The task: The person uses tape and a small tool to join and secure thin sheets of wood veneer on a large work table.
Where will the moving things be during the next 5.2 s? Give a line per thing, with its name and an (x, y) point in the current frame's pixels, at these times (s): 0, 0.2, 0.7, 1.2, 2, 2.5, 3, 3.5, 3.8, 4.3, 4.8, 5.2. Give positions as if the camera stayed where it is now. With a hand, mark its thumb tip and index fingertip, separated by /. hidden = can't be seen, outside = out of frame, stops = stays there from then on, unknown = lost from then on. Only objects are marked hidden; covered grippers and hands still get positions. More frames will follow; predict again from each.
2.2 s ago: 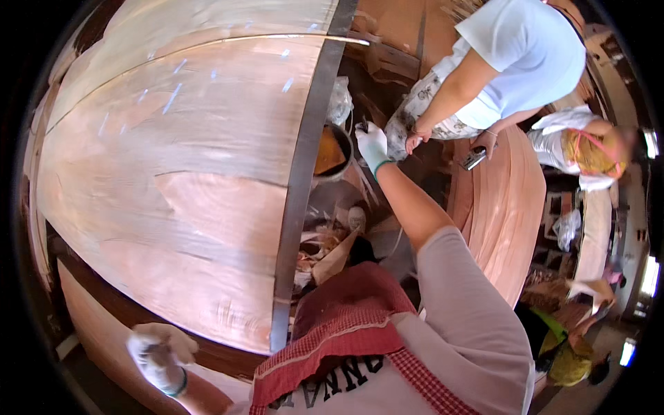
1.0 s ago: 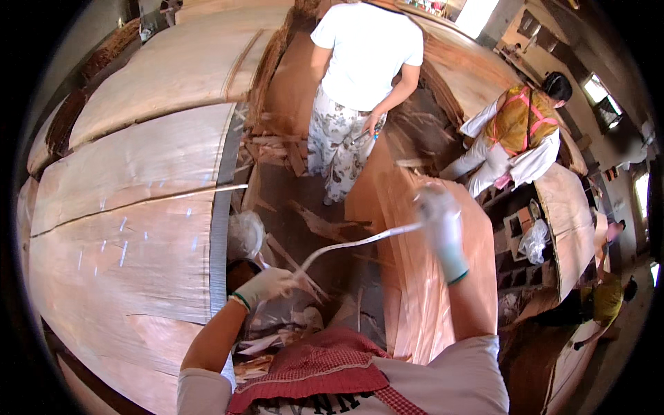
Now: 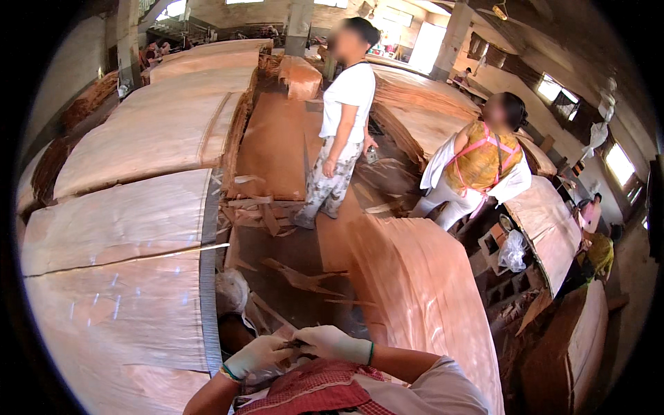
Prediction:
small black-handled knife: (296, 343) (314, 342) (292, 357) (305, 338) (290, 336) (298, 336) (300, 339) (303, 342) (304, 343) (306, 345) (298, 345) (299, 345)
left hand: (295, 352)/(296, 354) (292, 360)/(292, 360) (293, 362)/(296, 362) (272, 346)/(278, 342) (291, 348)/(297, 345) (294, 345)/(294, 342) (295, 348)/(297, 346) (297, 351)/(298, 349) (296, 350)/(298, 347) (294, 348)/(293, 346) (288, 349)/(288, 347) (287, 349)/(287, 345)
right hand: (301, 350)/(296, 343) (316, 349)/(315, 342) (297, 364)/(298, 356) (297, 346)/(298, 345) (286, 342)/(284, 330) (295, 344)/(293, 330) (297, 347)/(295, 333) (299, 350)/(297, 337) (301, 351)/(300, 338) (302, 352)/(302, 344) (296, 352)/(296, 344) (294, 352)/(295, 341)

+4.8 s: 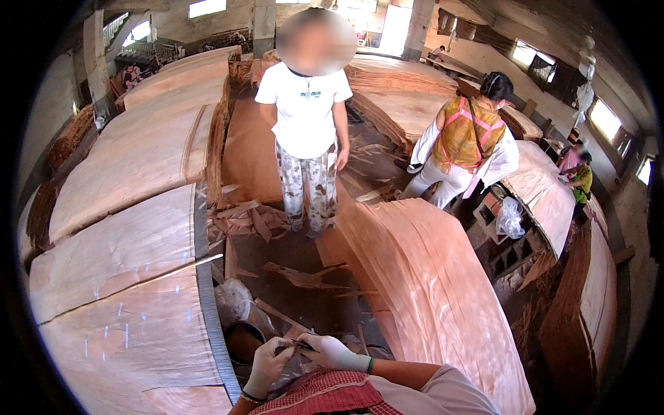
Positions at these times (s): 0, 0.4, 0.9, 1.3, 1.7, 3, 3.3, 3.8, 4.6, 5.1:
white paper tape strip: (296, 345) (295, 344) (294, 347) (287, 345) (305, 323) outside hidden hidden hidden hidden
small black-handled knife: (303, 344) (304, 344) (302, 346) (312, 343) (338, 264) (250, 342) (245, 341) hidden hidden hidden
left hand: (293, 350)/(293, 347) (292, 349)/(291, 346) (292, 349)/(292, 345) (269, 345)/(268, 345) (258, 356)/(262, 356) outside outside outside outside outside
right hand: (301, 351)/(301, 343) (300, 351)/(299, 341) (301, 353)/(300, 343) (311, 348)/(313, 342) (334, 267)/(335, 261) (247, 342)/(249, 337) (243, 343)/(242, 340) (328, 328)/(330, 324) (321, 348)/(328, 344) (341, 347)/(347, 344)

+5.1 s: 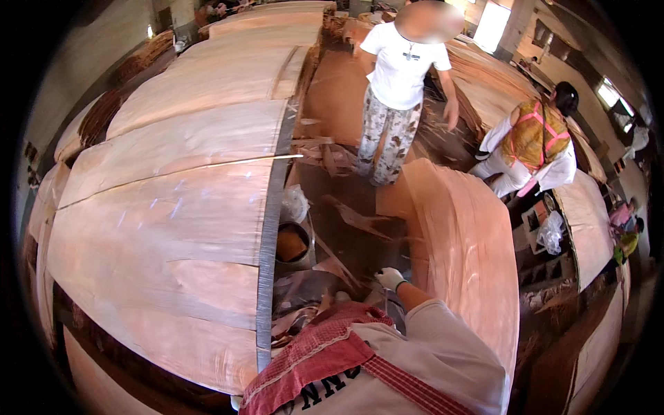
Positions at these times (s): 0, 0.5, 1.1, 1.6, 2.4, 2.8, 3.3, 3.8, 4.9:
white paper tape strip: hidden hidden hidden (250, 400) outside outside (191, 392) (280, 403) (161, 327)
small black-handled knife: hidden hidden hidden hidden (270, 349) outside (265, 408) outside (184, 363)
left hand: (229, 369)/(231, 370) (229, 385)/(232, 386) (234, 395)/(237, 396) (238, 410)/(237, 408) unknown
right hand: (375, 275)/(380, 276) (364, 279)/(370, 276) (366, 281)/(370, 278) (346, 298)/(355, 297) (265, 358)/(264, 358) outside (256, 412)/(257, 406) (376, 414)/(382, 411) (169, 349)/(175, 355)

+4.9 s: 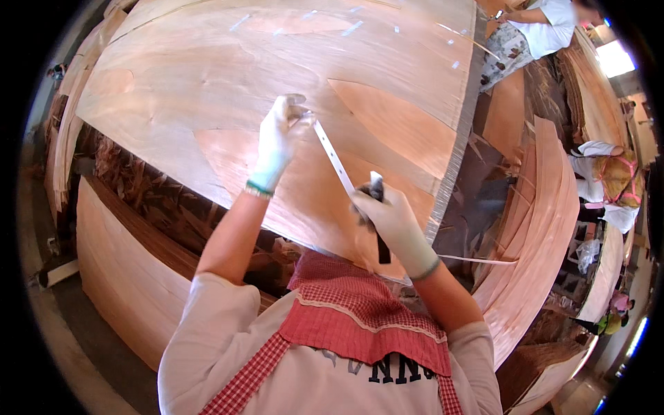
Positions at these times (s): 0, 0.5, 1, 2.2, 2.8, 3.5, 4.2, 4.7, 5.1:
white paper tape strip: (334, 158) (332, 120) (333, 114) (330, 126) (474, 238) (479, 247) (418, 180) stops
small black-handled knife: (380, 220) (341, 169) (353, 175) (343, 154) (445, 259) (467, 286) (408, 250) (398, 243) (398, 245)
left hand: (311, 117)/(302, 100) (333, 82)/(333, 71) (329, 81)/(327, 67) (332, 94)/(329, 77) (399, 133)/(403, 125) (491, 231)/(492, 238) (433, 124)/(430, 122) (434, 126)/(433, 122) (436, 122)/(435, 116)
right hand: (356, 194)/(357, 204) (337, 137)/(338, 145) (343, 145)/(342, 154) (338, 152)/(340, 157) (473, 240)/(468, 243) (462, 274)/(466, 264) (403, 241)/(399, 247) (400, 222)/(397, 228) (401, 222)/(398, 227)

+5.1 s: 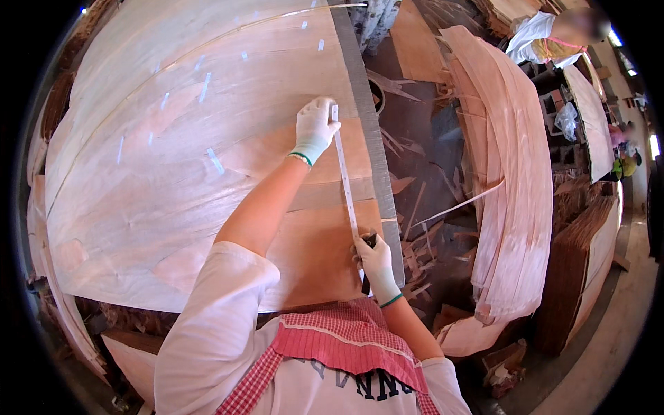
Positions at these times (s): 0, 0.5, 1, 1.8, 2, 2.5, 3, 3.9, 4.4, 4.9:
white paper tape strip: (347, 187) (347, 200) (367, 259) (370, 275) (365, 258) (374, 280) (398, 270) (172, 289) (178, 297) (189, 288)
small black-handled knife: (368, 259) (367, 258) (372, 233) (390, 293) (385, 286) (385, 276) (418, 276) (201, 321) (205, 321) (207, 295)
left hand: (335, 118)/(330, 113) (348, 189)/(342, 155) (350, 212)/(347, 182) (360, 254)/(360, 252) (355, 214)/(353, 212) (369, 273)/(364, 242) (370, 281)/(361, 259) (154, 262)/(151, 259) (156, 264)/(148, 256) (165, 272)/(155, 262)
right hand: (358, 238)/(358, 243) (358, 234)/(357, 243) (366, 231)/(371, 233) (381, 292)/(381, 290) (374, 284)/(374, 289) (378, 281)/(386, 277) (403, 279)/(407, 277) (183, 306)/(189, 310) (188, 305)/(193, 307) (199, 300)/(207, 301)

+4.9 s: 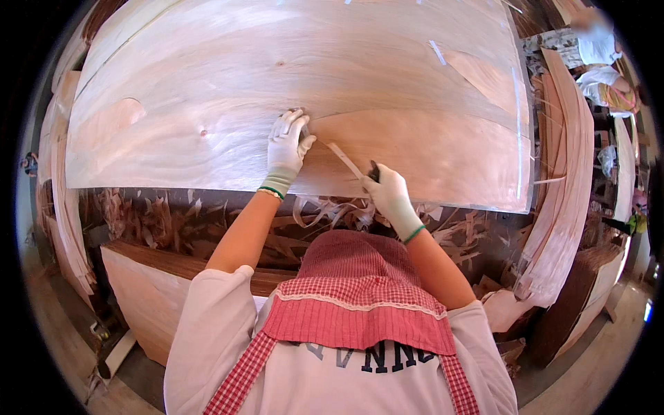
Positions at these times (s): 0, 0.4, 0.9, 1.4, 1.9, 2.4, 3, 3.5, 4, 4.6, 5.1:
white paper tape strip: (348, 162) (395, 154) (442, 158) (427, 178) (500, 161) (488, 134) (482, 152) (607, 171) (491, 141) (111, 245) (149, 137)
small black-handled knife: (375, 174) (414, 157) (470, 109) (471, 143) (524, 113) (491, 77) (500, 129) (603, 190) (512, 150) (127, 235) (164, 153)
left hand: (313, 135)/(307, 117) (379, 145)/(373, 115) (421, 124)/(424, 107) (454, 137)/(464, 119) (474, 83)/(474, 66) (472, 74)/(482, 65) (490, 123)/(500, 116) (502, 104)/(507, 95) (481, 175)/(480, 129) (100, 249)/(100, 247) (139, 121)/(139, 120)
right hand: (361, 178)/(368, 183) (406, 161)/(410, 162) (459, 114)/(462, 121) (465, 136)/(466, 145) (517, 107)/(515, 110) (485, 74)/(487, 81) (496, 126)/(497, 129) (604, 177)/(609, 172) (491, 144)/(493, 137) (123, 244)/(127, 239) (152, 144)/(156, 148)

